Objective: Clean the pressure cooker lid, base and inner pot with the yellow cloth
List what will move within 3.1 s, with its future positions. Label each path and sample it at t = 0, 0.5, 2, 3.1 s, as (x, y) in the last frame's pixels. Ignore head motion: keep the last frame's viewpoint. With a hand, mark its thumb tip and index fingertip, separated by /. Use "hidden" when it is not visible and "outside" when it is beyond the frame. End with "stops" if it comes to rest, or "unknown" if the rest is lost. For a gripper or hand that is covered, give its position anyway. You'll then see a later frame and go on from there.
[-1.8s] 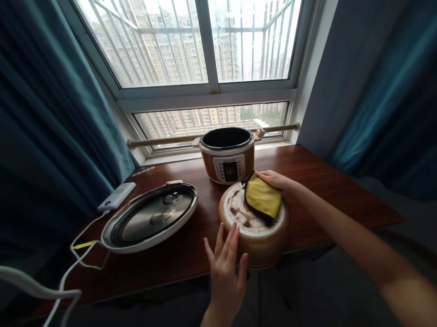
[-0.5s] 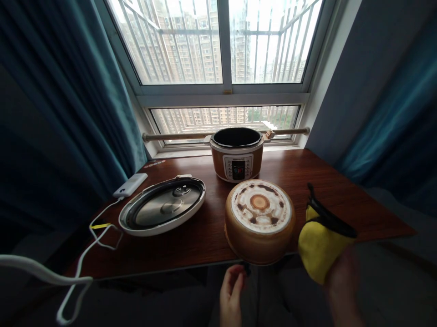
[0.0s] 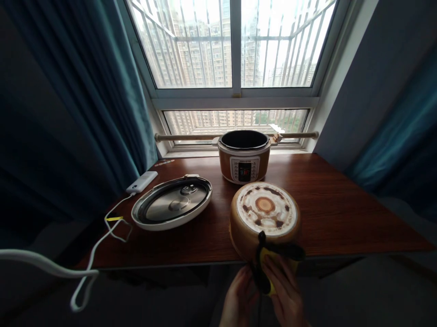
yellow cloth with black trim: (274, 263) (266, 277) (301, 220) (340, 188)
copper-coloured inner pot: (265, 221) (265, 222) (295, 190) (355, 212)
left hand: (247, 275)/(248, 265) (247, 282)/(248, 270) (266, 204)/(259, 190) (402, 262)/(394, 237)
right hand: (270, 292)/(265, 267) (266, 295)/(258, 276) (324, 218)/(323, 212) (334, 174)/(325, 168)

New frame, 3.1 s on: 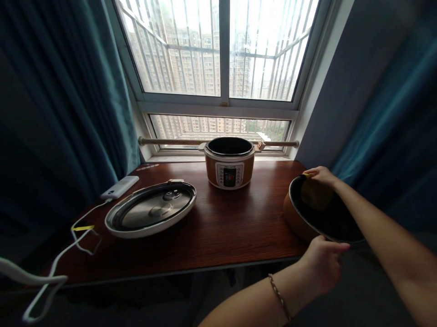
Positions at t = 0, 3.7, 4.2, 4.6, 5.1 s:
yellow cloth with black trim: (314, 193) hidden hidden (269, 241) (218, 271)
copper-coloured inner pot: (324, 213) (315, 210) stops
round pressure cooker lid: (151, 208) hidden (225, 224) stops
left hand: (352, 253)/(348, 233) (178, 260)/(179, 252) (205, 270)/(207, 246) (208, 270)/(209, 246) (199, 270)/(199, 248)

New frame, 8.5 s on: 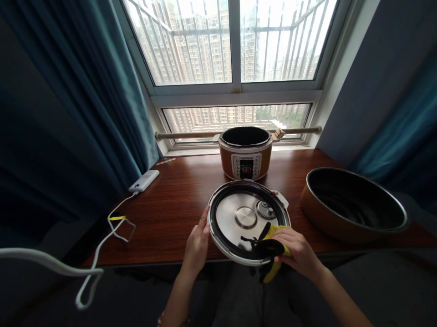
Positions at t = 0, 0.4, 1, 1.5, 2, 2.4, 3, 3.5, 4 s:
yellow cloth with black trim: (270, 250) (270, 251) (278, 244) (275, 253) (314, 209) (282, 218) (270, 207) (265, 194) (244, 198)
right hand: (275, 263)/(271, 247) (272, 265)/(269, 248) (281, 258)/(275, 240) (289, 241)/(279, 248) (332, 207)/(313, 204) (284, 209)/(279, 194) (268, 192)/(268, 184) (266, 179)/(268, 179) (234, 190)/(236, 181)

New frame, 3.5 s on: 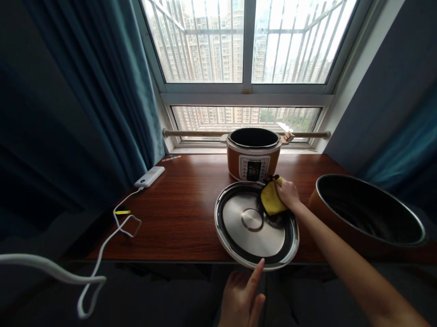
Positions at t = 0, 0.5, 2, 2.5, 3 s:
yellow cloth with black trim: (272, 197) (251, 201) (253, 193) (231, 203) (252, 244)
left hand: (263, 298)/(261, 262) (262, 299)/(260, 262) (255, 192)/(255, 183) (228, 201)/(222, 201) (262, 248)/(259, 256)
right hand: (274, 182)/(275, 183) (240, 192)/(242, 183) (268, 271)/(264, 255) (268, 268)/(265, 256) (272, 267)/(266, 264)

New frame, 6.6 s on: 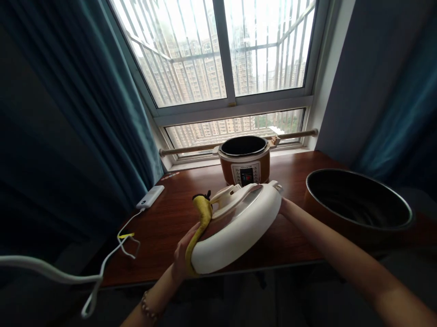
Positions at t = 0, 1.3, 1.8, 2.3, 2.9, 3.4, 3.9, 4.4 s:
yellow cloth with black trim: hidden (213, 226) (215, 225) (181, 205) (188, 245) (212, 235) (213, 207) (221, 241)
round pressure cooker lid: (238, 223) (239, 234) stops
right hand: (259, 186)/(251, 195) (273, 212)/(260, 195) (272, 210)/(261, 195) (273, 209)/(262, 195) (271, 212)/(259, 199) (271, 218)/(270, 200) (264, 266)/(259, 246) (265, 264)/(260, 245)

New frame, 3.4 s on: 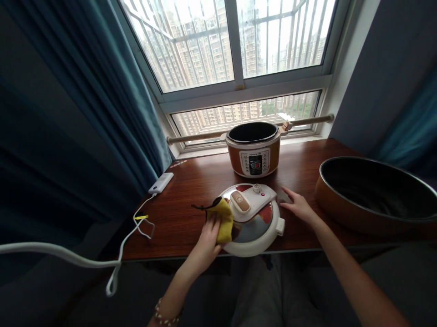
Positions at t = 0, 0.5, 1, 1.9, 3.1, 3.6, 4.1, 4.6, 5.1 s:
yellow cloth with black trim: (221, 219) (221, 193) (230, 225) (222, 220) (227, 223) (273, 224) (277, 236) (249, 194) (242, 198)
left hand: (222, 237)/(221, 215) (221, 198)/(221, 192) (237, 239)/(230, 221) (224, 232)/(220, 216) (230, 242)/(226, 224) (278, 247)/(280, 229) (242, 200)/(233, 189) unknown
right hand: (280, 205)/(279, 188) (272, 249)/(268, 231) (273, 248)/(269, 230) (274, 247)/(268, 231) (273, 246)/(267, 230) (285, 255)/(284, 234) (271, 250)/(266, 233) (250, 199)/(249, 189) (230, 197)/(236, 192)

